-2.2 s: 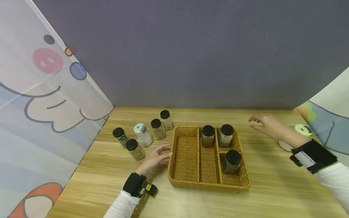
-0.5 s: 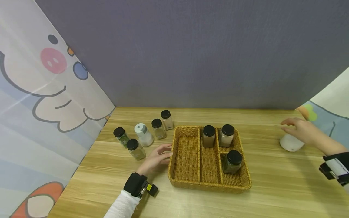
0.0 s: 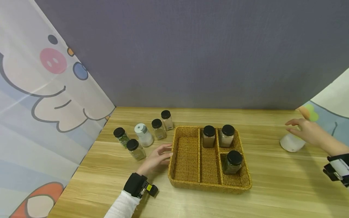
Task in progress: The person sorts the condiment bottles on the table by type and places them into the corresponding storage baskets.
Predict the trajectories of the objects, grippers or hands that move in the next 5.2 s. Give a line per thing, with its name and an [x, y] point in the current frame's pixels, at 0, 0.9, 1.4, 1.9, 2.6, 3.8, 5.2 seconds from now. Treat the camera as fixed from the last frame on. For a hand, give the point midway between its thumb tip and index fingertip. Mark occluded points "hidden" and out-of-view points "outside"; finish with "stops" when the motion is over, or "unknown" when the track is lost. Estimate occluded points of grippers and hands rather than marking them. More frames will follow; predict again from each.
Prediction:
white shaker bottle with pale yellow lid: [293, 141] [293, 141] hidden hidden [290, 138] [272, 126] [254, 117]
right hand: [292, 128] [299, 130] unknown

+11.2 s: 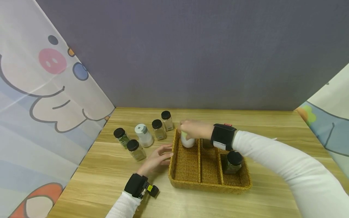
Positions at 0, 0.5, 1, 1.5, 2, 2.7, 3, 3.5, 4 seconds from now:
right hand: [182, 139] [182, 140] [182, 141] [181, 140] [181, 139] [180, 133] [184, 130] [197, 125] [211, 120]

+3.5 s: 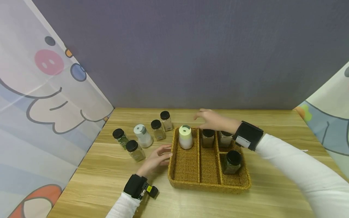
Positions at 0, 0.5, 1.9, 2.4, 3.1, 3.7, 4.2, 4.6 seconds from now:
right hand: [196, 125] [210, 121] [241, 126] [245, 132] [245, 144] [244, 149] [244, 151] [245, 152]

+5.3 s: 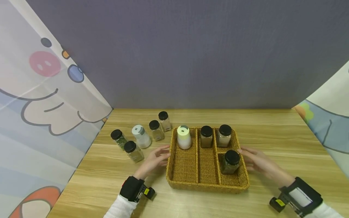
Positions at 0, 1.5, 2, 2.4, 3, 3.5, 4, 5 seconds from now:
left hand: [169, 153] [144, 140] [135, 141] [133, 143] [132, 147] [132, 148] [133, 148] [134, 151]

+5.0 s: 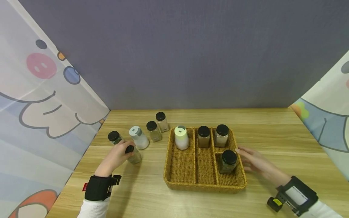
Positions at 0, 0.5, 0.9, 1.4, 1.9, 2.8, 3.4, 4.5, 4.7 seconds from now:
black-lidded glass jar of olive-tan spice: [133, 154] [134, 153] [139, 148] [149, 143] [159, 140] [171, 140] [184, 141] [201, 144] [202, 144]
left hand: [131, 153] [133, 151] [139, 146] [150, 141] [159, 139] [174, 137] [189, 138] [209, 142] [210, 143]

